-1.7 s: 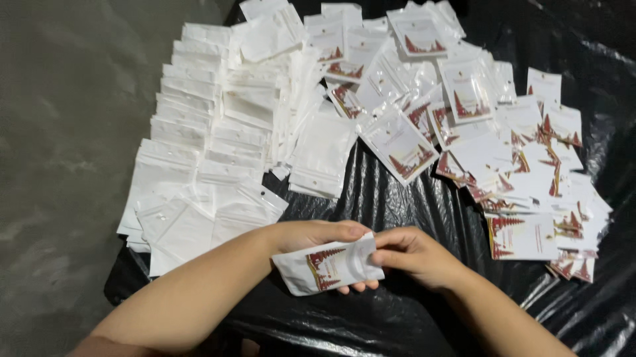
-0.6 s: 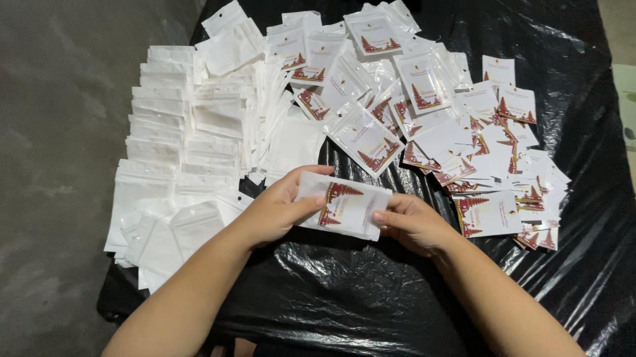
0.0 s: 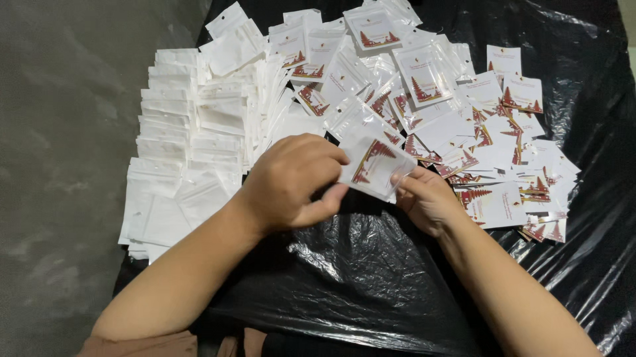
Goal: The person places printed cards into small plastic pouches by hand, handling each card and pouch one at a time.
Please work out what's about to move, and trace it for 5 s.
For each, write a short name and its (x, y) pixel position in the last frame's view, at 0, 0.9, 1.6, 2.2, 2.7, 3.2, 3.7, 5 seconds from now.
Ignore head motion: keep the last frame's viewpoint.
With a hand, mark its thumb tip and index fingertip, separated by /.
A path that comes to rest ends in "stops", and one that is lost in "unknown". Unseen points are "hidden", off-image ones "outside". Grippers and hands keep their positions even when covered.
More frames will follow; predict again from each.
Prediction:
plastic pouch with printed card inside: (376, 168) (360, 178) (357, 193) (363, 196) (366, 196) (357, 171) (370, 212) (354, 222)
left hand: (348, 183)/(333, 181) (323, 177)/(320, 161) (323, 173)/(319, 162) (330, 184)/(325, 174) (331, 188)/(323, 185) (329, 179)/(311, 184) (347, 204)/(340, 194) (346, 208)/(342, 216)
right hand: (386, 174)/(389, 169) (374, 187)/(376, 177) (371, 201)/(385, 196) (369, 195)/(386, 195) (381, 194)/(383, 186) (410, 169)/(398, 161) (376, 187)/(377, 179) (356, 208)/(359, 204)

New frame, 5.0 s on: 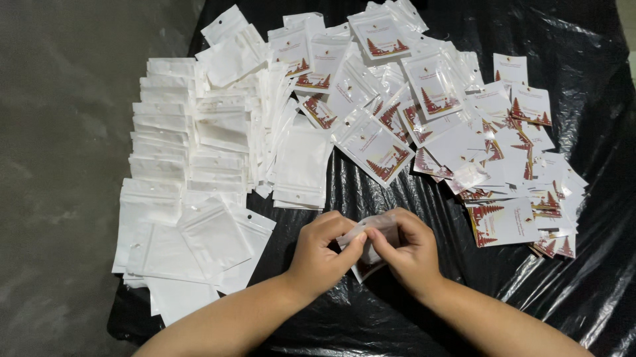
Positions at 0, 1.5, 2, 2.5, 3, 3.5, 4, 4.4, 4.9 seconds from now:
plastic pouch with printed card inside: (370, 248) (367, 248) (366, 234) (349, 213) (359, 195) (388, 206) (404, 192) (433, 54) (400, 40)
left hand: (362, 235)/(358, 243) (363, 225)/(358, 224) (350, 212)/(354, 230) (322, 188)/(335, 202) (339, 209)/(332, 182) (292, 268)/(304, 234) (245, 253)/(257, 247) (230, 223)/(222, 249) (95, 240)/(102, 225)
right hand: (371, 232)/(374, 227) (374, 223)/(374, 228) (394, 209)/(381, 225) (363, 240)/(362, 220) (386, 222)/(379, 223) (434, 206)/(445, 220) (448, 193)/(457, 207) (473, 62)/(480, 80) (406, 83)/(398, 90)

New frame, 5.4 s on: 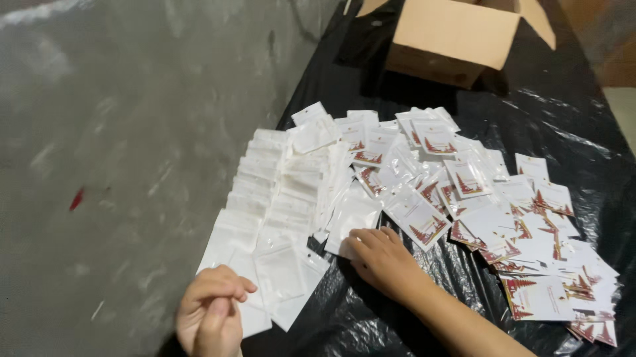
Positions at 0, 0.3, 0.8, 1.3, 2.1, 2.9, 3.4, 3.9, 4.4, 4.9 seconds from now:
white plastic zip pouch: (353, 220) (354, 226) (418, 318) (435, 343) (400, 308) (389, 311) (390, 307) (392, 313) stops
left hand: (229, 299)/(236, 295) (290, 314)/(301, 307) (411, 293)/(422, 255) (429, 295)/(425, 270) (399, 276)/(403, 271) (397, 277)/(407, 268) (402, 281)/(405, 262) (408, 286)/(411, 275) (412, 289)/(413, 277) (406, 283)/(414, 273)
right hand: (354, 262)/(348, 246) (372, 257)/(363, 250) (460, 282)/(442, 282) (465, 295)/(441, 283) (433, 292)/(436, 275) (425, 295)/(421, 277) (428, 295)/(424, 297) (408, 317)/(412, 306) (430, 302)/(429, 301) (539, 299)/(574, 285)

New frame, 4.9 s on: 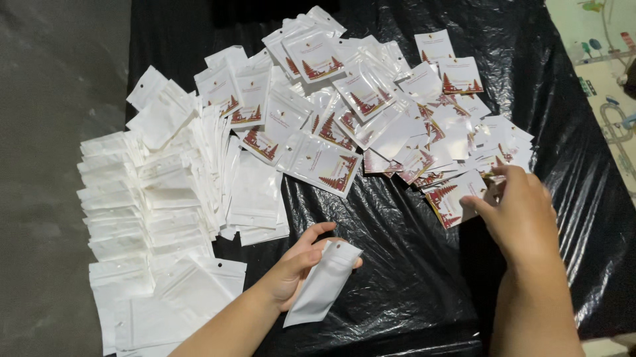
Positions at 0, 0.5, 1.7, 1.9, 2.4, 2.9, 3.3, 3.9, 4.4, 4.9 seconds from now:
white plastic zip pouch: (323, 285) (322, 283) (313, 282) (311, 285) (310, 288) (310, 291) (311, 292) (313, 289) (309, 279) (312, 285)
printed card with red temple design: (458, 199) (460, 199) (376, 218) (369, 231) (366, 245) (362, 251) (365, 254) (356, 253) (336, 234) (331, 250)
left hand: (321, 254)/(335, 227) (324, 255)/(336, 228) (313, 243)/(334, 227) (315, 245)/(337, 231) (318, 245)/(341, 235) (322, 245)/(341, 236) (324, 248)/(343, 238) (324, 246)/(341, 234) (300, 242)/(329, 221) (310, 243)/(330, 225)
right hand: (464, 200)/(496, 170) (464, 200)/(488, 184) (380, 220)/(375, 209) (375, 228)/(368, 222) (372, 236)/(364, 236) (369, 241)/(359, 239) (370, 245)/(361, 241) (364, 249)/(356, 240) (356, 268)/(359, 205) (350, 265)/(344, 222)

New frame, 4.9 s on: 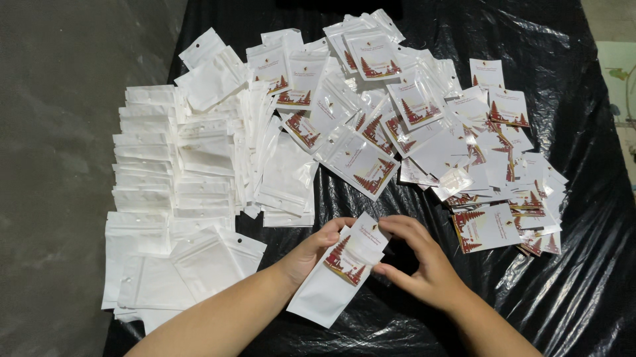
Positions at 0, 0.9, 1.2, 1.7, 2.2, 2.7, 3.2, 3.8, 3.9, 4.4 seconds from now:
white plastic zip pouch: (332, 281) (336, 266) (337, 269) (337, 276) (336, 275) (376, 271) (371, 270) stops
printed card with red temple design: (356, 250) (343, 260) (342, 266) (334, 282) (332, 283) (378, 279) (372, 276) stops
left hand: (339, 239)/(358, 225) (342, 235)/(357, 220) (342, 236)/(358, 220) (347, 240)/(360, 223) (348, 238)/(360, 223) (346, 237)/(357, 218) (364, 252)/(364, 242) (363, 250)/(355, 261) (363, 250)/(356, 260) (359, 246)/(361, 257)
right hand: (378, 268)/(380, 224) (375, 261)/(372, 239) (375, 263)/(370, 240) (368, 275)/(362, 261) (370, 268)/(358, 263) (385, 244)/(383, 224) (382, 246)/(372, 240) (373, 251)/(367, 248) (373, 251)/(368, 248) (380, 246)/(370, 244)

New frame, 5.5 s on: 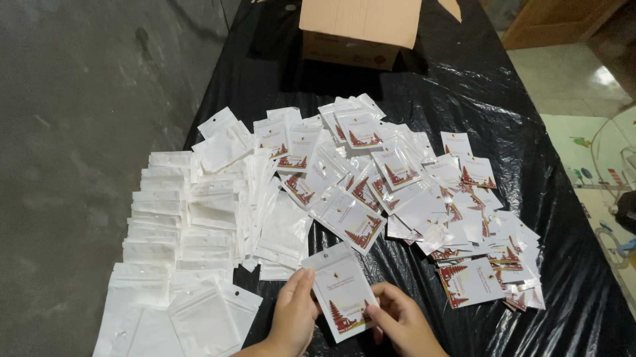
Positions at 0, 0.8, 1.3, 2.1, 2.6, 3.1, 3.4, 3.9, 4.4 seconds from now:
white plastic zip pouch: (342, 292) (381, 222) (337, 212) stops
printed card with red temple design: (344, 298) (379, 227) (344, 211) stops
white plastic zip pouch: (283, 234) (283, 234) (283, 234) (283, 234) (283, 234) (285, 237) (316, 282) (336, 294) (330, 305)
left hand: (310, 273)/(316, 268) (348, 304)/(343, 294) (347, 301)/(344, 295) (303, 268)/(280, 235) (285, 256)/(284, 249) (300, 267)/(295, 267) (295, 267)/(297, 268) (311, 268)/(306, 252) (303, 316)/(327, 256)
right hand: (367, 306)/(364, 303) (392, 261)/(401, 232) (378, 273)/(379, 240) (374, 284)/(363, 281) (373, 287)/(362, 284) (374, 289)/(362, 285) (377, 292)/(366, 281) (365, 310)/(362, 291) (361, 327)/(353, 313)

